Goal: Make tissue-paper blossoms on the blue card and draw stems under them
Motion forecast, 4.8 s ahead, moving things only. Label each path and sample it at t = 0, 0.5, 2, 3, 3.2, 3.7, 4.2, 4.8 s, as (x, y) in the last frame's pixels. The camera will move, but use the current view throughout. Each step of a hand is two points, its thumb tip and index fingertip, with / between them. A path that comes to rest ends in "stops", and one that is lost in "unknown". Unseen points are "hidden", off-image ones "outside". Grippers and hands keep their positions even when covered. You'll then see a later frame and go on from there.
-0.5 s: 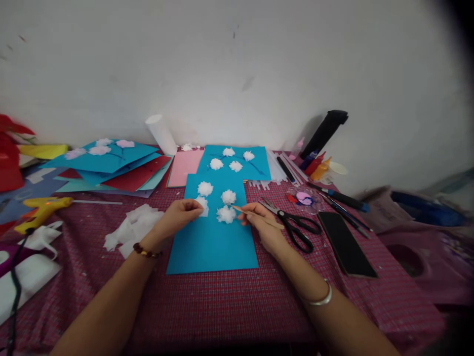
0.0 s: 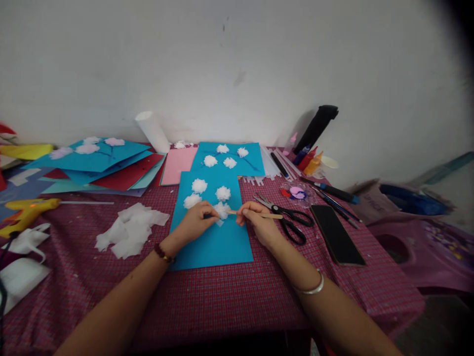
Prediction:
wooden craft stick: (256, 215) (248, 224) (249, 223) (254, 219) (254, 217) (253, 218) (245, 220) (248, 218)
small white tissue square: hidden hidden hidden hidden hidden (165, 200) (207, 215) (207, 219)
left hand: (217, 218)/(220, 220) (217, 216)/(220, 219) (211, 205)/(209, 214) (162, 203)/(159, 207) (160, 218)/(163, 210) (168, 202)/(165, 204) (204, 218)/(207, 206) (205, 218)/(207, 218)
right hand: (242, 211)/(239, 215) (235, 223)/(229, 225) (238, 222)/(233, 224) (238, 217)/(236, 220) (240, 216)/(237, 219) (239, 217)/(236, 219) (233, 221)/(229, 223) (235, 217)/(232, 220)

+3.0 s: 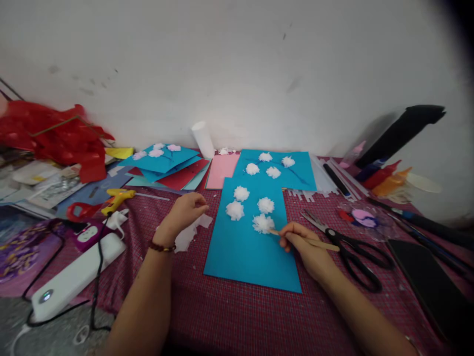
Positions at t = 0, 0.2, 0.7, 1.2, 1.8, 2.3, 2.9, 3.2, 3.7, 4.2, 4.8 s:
wooden craft stick: (305, 241) (306, 239) (305, 240) (293, 241) (298, 239) (298, 239) (297, 238) (304, 239) (290, 247) (286, 259) (287, 254)
small white tissue square: hidden hidden (212, 204) (249, 226) (249, 229) (248, 226) (262, 234) (262, 232) (265, 227) (263, 227) hidden
left hand: (208, 206)/(205, 209) (204, 219)/(207, 212) (214, 206)/(212, 207) (246, 228)/(250, 216) (248, 229)/(248, 228) (248, 228)/(246, 224) (259, 230)/(261, 227) (258, 228)/(259, 225) (262, 220)/(258, 222) (258, 218)/(255, 223) (260, 231)/(262, 236)
right hand: (285, 235)/(282, 238) (287, 234)/(283, 236) (286, 235)/(282, 237) (279, 238)/(274, 239) (281, 235)/(277, 237) (282, 234)/(278, 235) (283, 234)/(278, 234) (287, 235)/(282, 236) (279, 242)/(271, 243) (274, 248)/(268, 248) (279, 246)/(271, 246)

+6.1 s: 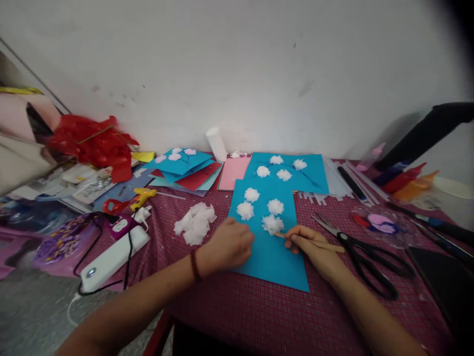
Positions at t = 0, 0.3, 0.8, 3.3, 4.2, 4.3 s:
wooden craft stick: (310, 242) (311, 242) (314, 240) hidden hidden (326, 240)
stack of colored cards with blossom picture on top: (182, 169) (182, 169) (182, 169) (203, 165) (191, 162) (190, 162)
left hand: (249, 242)/(247, 245) (201, 202)/(210, 198) (235, 198)/(233, 202) (191, 178)/(187, 178) (192, 178)/(191, 178) (191, 177)/(192, 173)

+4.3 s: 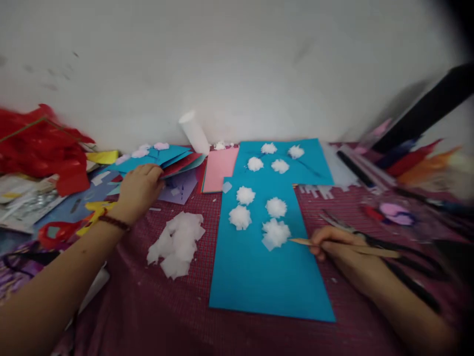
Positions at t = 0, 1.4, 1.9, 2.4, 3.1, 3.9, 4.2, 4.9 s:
wooden craft stick: (344, 248) (340, 249) (340, 247) (331, 253) (323, 245) (322, 244) (319, 244) (330, 245)
stack of colored cards with blossom picture on top: (157, 161) (150, 169) stops
small white tissue square: hidden hidden hidden (266, 224) (260, 221) (259, 239) (263, 245) (267, 245)
left hand: (160, 181)/(162, 176) (203, 221)/(201, 218) (183, 218)/(184, 217) (268, 220)/(266, 223) (264, 222)/(260, 227) (265, 238)/(264, 228) (266, 243)/(261, 244) (267, 244)/(261, 246)
right hand: (317, 240)/(315, 245) (318, 243)/(310, 240) (322, 245)/(311, 241) (314, 254)/(303, 250) (307, 245)/(297, 243) (305, 244)/(296, 243) (303, 244)/(294, 241) (311, 243)/(305, 246)

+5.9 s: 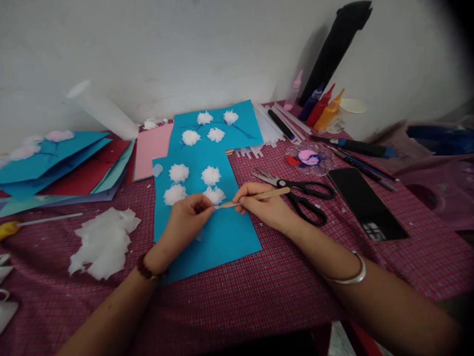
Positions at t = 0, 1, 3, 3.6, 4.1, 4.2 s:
wooden craft stick: (256, 198) (249, 206) hidden (251, 201) (245, 203) (247, 203)
left hand: (213, 208)/(210, 212) (213, 206)/(210, 213) (195, 203)/(193, 212) (189, 227)/(198, 222) (194, 225)/(198, 222) (194, 227)/(198, 224)
right hand: (240, 199)/(237, 203) (235, 207)/(229, 212) unknown

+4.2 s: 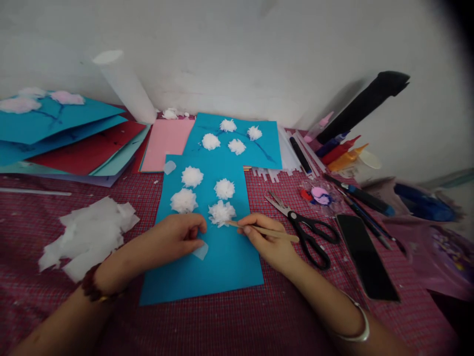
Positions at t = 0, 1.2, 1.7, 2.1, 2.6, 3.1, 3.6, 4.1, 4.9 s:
wooden craft stick: (262, 231) (263, 236) (265, 235) (269, 237) (260, 242) (244, 261) (237, 261) (255, 255) (257, 239)
small white tissue square: (201, 250) (201, 250) (208, 249) (224, 229) (224, 227) hidden hidden hidden hidden
left hand: (199, 242)/(203, 238) (201, 247)/(212, 232) (203, 241)/(196, 246) (215, 226)/(212, 234) (215, 222)/(212, 230) (201, 221)/(207, 211) (212, 221)/(210, 216) (203, 222)/(210, 217) (209, 217)/(217, 212)
right hand: (246, 228)/(239, 228) (247, 233)/(240, 234) (248, 233)/(241, 234) (253, 233)/(245, 235) (244, 237)/(235, 239) (232, 253)/(226, 247) (224, 278)/(224, 250) (249, 253)/(238, 252) (245, 238)/(234, 234)

